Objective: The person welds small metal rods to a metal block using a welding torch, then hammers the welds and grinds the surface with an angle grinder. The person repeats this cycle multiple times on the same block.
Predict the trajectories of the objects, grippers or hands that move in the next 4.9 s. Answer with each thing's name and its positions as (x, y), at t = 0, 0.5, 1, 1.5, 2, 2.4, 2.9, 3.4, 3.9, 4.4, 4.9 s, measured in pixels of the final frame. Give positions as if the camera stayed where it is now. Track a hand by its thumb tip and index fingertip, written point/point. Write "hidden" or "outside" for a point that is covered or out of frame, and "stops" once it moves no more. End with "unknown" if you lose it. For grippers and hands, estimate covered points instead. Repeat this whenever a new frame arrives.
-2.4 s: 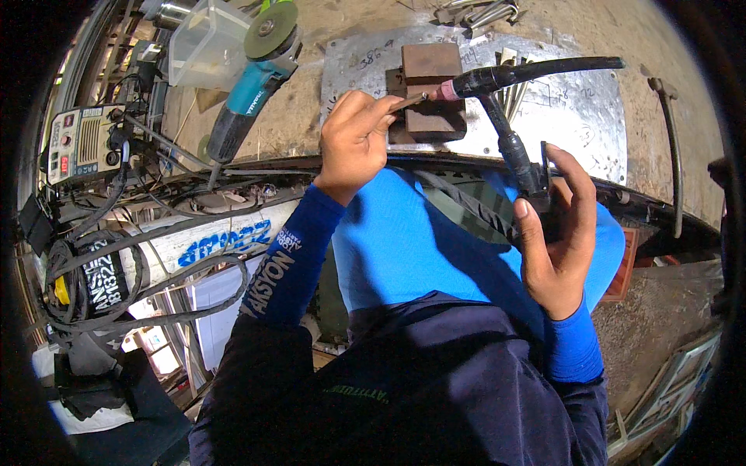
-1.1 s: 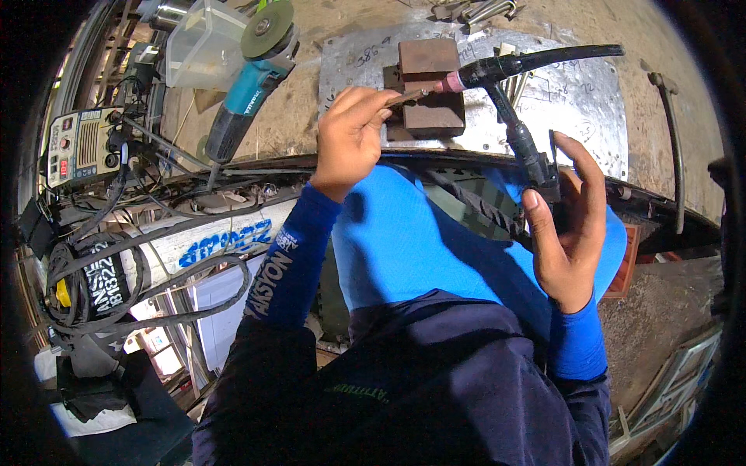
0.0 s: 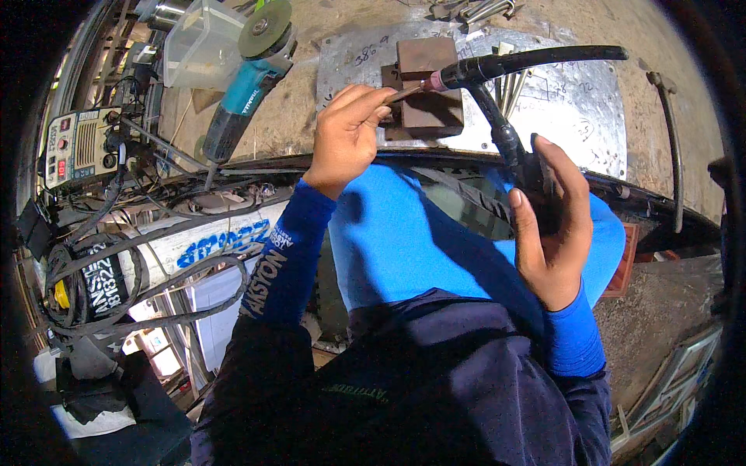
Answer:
black TIG welding torch with pink nozzle: (497, 119) (498, 120) (633, 269) (616, 283) hidden hidden hidden hidden hidden hidden hidden
ball-peen hammer: (674, 135) (674, 135) (674, 135) (674, 135) (670, 127) (660, 171) (489, 122) (483, 123) (485, 123) (480, 124) (489, 116)
small metal rod with bracket end: (396, 96) (395, 96) (398, 96) (373, 102) (375, 113) (384, 109) (386, 116) stops
left hand: (383, 111)/(391, 94) (384, 106)/(391, 91) (379, 110)/(393, 88) (375, 110)/(378, 101) (361, 114)/(357, 124) (367, 110)/(367, 123) (368, 114)/(365, 127) (369, 111)/(361, 139) (365, 109)/(352, 138) (373, 103)/(356, 144) (377, 104)/(353, 149)
right hand: (519, 194)/(539, 142) (520, 195)/(546, 141) (629, 274)/(626, 258) (614, 294)/(620, 299) (666, 119)/(672, 123) (645, 179)/(651, 138) (520, 157)/(493, 97) (516, 156)/(488, 98) (518, 159)/(487, 100) (512, 156)/(482, 101) (509, 155)/(482, 97)

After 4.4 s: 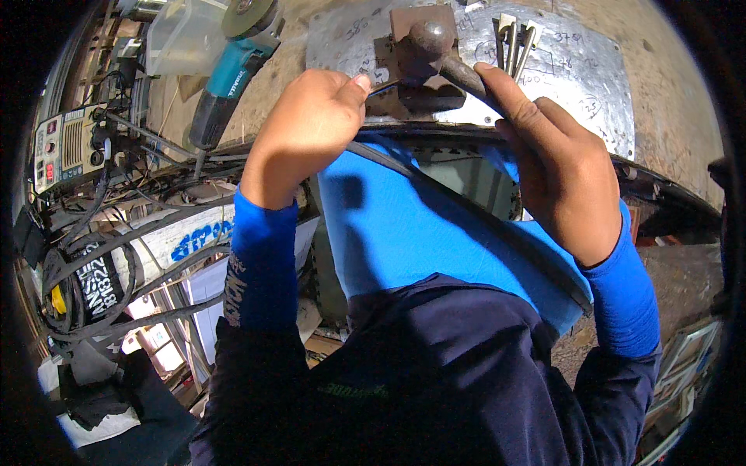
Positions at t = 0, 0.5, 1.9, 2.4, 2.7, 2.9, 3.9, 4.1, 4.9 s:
ball-peen hammer: (485, 91) (495, 83) (485, 91) (489, 88) (487, 86) (491, 86) (484, 85) (507, 75) (685, 146)
small metal rod with bracket end: (375, 90) (375, 90) (378, 94) (379, 93) (379, 91) (378, 92) (370, 105) (373, 100) (396, 127)
left hand: (365, 78)/(348, 122) (369, 79)/(345, 127) (376, 105)/(343, 113) (377, 96)/(351, 125) (374, 93)/(349, 126) (371, 89)/(348, 125) (368, 88)/(355, 123) (366, 90)/(361, 123) (391, 134)/(400, 126)
right hand: (518, 130)/(485, 69) (514, 129)/(485, 64) (508, 137)/(484, 73) (509, 132)/(485, 69) (511, 128)/(485, 64) (517, 127)/(488, 64) (508, 126)/(487, 65) (522, 118)/(511, 59) (648, 139)/(650, 124)

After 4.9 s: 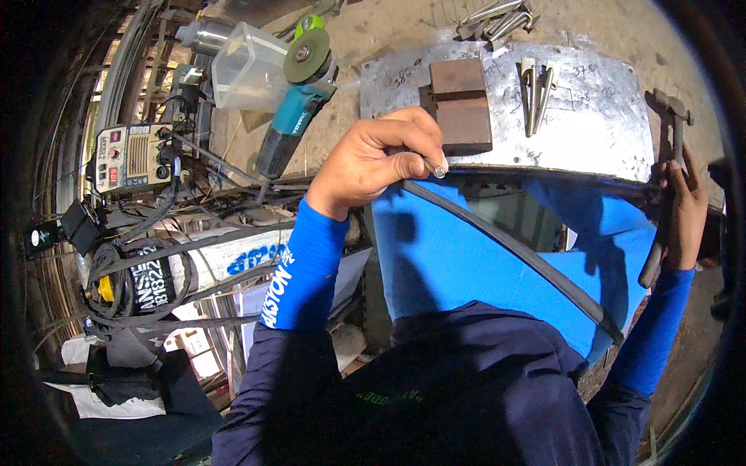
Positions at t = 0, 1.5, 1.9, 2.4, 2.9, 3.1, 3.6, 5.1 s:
black TIG welding torch with pink nozzle: hidden hidden (682, 312) (561, 100) (524, 126) (518, 127) stops
ball-peen hammer: (677, 161) (628, 132) stops
small metal rod with bracket end: (436, 170) (427, 127) (431, 129) stops
left hand: (431, 176)/(439, 169) (418, 140)/(427, 120) (414, 141)/(426, 122) (419, 137)/(420, 126) (418, 139)/(419, 129) (419, 139)/(418, 129) (419, 139)/(417, 130) (418, 138)/(396, 116)
right hand: (671, 159)/(673, 143) (630, 320)/(617, 324) (687, 312)/(684, 302) (583, 183)/(617, 117) (547, 191)/(573, 128) (544, 192)/(568, 127) (545, 192)/(569, 128) (542, 194)/(565, 134)

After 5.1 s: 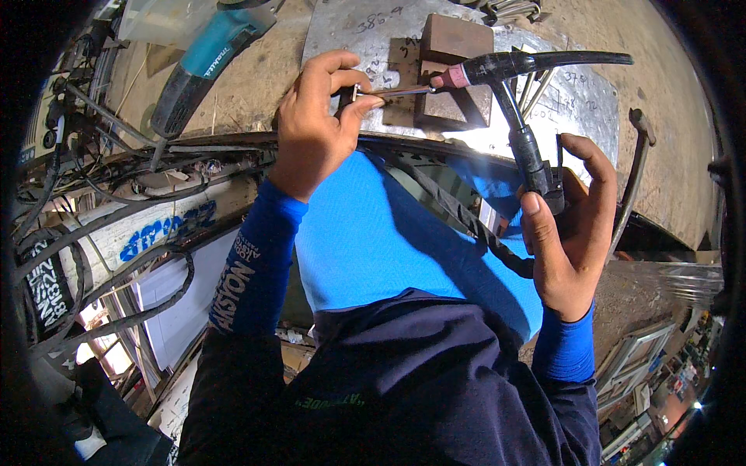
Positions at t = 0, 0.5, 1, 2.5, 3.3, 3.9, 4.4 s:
left hand: (371, 97)/(353, 66) (374, 99)/(355, 67) (373, 99)/(355, 66) (371, 97)/(351, 60) (374, 103)/(370, 85) (363, 99)/(372, 88) (341, 112)/(372, 88)
right hand: (530, 196)/(569, 141) (533, 196)/(574, 143) (527, 199)/(564, 146) (527, 204)/(565, 153) stops

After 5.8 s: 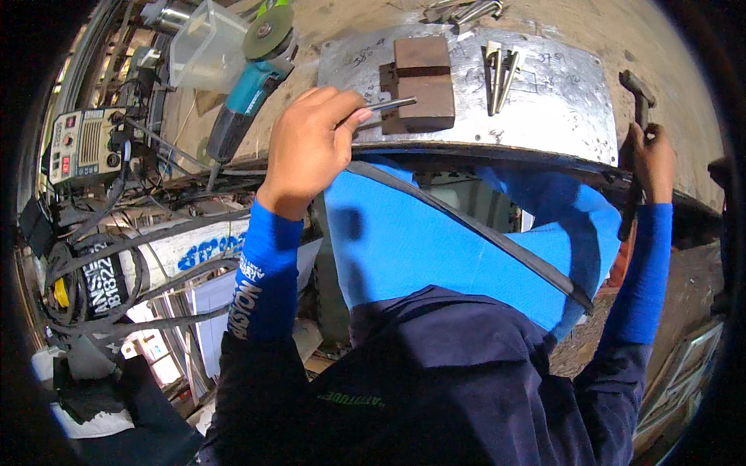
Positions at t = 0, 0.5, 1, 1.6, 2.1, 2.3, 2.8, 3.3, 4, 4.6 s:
ball-peen hammer: (641, 130) (538, 115) (492, 91) (500, 94) (474, 101) (491, 97) (474, 100) (478, 108) (625, 113) (625, 113)
small metal rod with bracket end: (386, 105) (386, 106) (387, 108) (389, 109) (381, 112) (388, 109) (378, 115) (374, 118) (384, 110) (381, 110)
left hand: (361, 114)/(355, 110) (362, 113)/(350, 110) (365, 113)/(351, 112) (366, 116)/(348, 120) (375, 117)/(358, 130) (375, 114)/(363, 130) (365, 111)/(359, 131) (359, 110)/(356, 131) (376, 115)/(377, 105) (369, 114)/(375, 105)
right hand: (632, 122)/(644, 129) (551, 149)/(542, 95) (510, 128)/(480, 73) (512, 134)/(488, 82) (502, 135)/(476, 86) (501, 134)/(481, 80) (495, 136)/(470, 83) (493, 139)/(477, 90) (670, 157)/(673, 143) (594, 300)/(581, 297)

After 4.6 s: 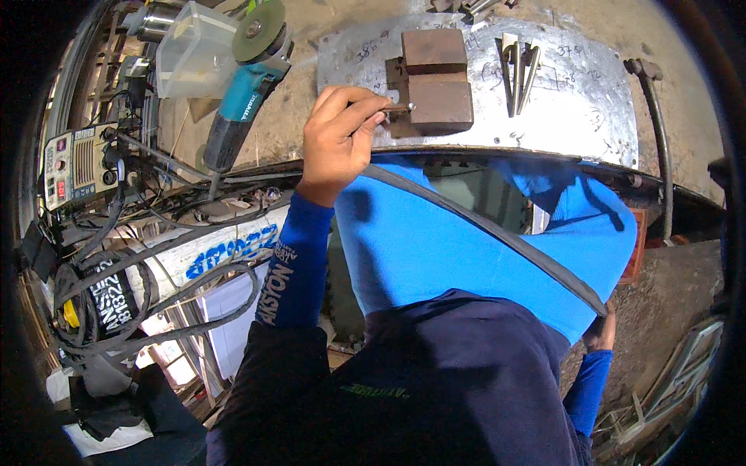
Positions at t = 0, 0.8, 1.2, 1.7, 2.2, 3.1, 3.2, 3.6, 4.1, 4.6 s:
black TIG welding torch with pink nozzle: hidden (629, 145) (570, 125) (525, 103) (515, 93) (515, 103) (517, 111) (518, 88) (514, 83) (514, 81)
small metal rod with bracket end: (392, 108) (406, 103) (410, 102) (391, 98) stops
left hand: (378, 113)/(385, 103) (382, 117)/(392, 105) (362, 123)/(382, 103) (344, 112)/(359, 98) (354, 106)/(358, 99) (358, 105)/(360, 100) (355, 105)/(359, 99) stops
right hand: (607, 297)/(595, 294) (633, 219)/(675, 177) (589, 207)/(621, 144) (569, 181)/(578, 103) (571, 160)/(565, 77) (559, 174)/(560, 114) (560, 174)/(568, 111) (564, 149)/(574, 66) (564, 144)/(561, 58) (573, 140)/(551, 60)

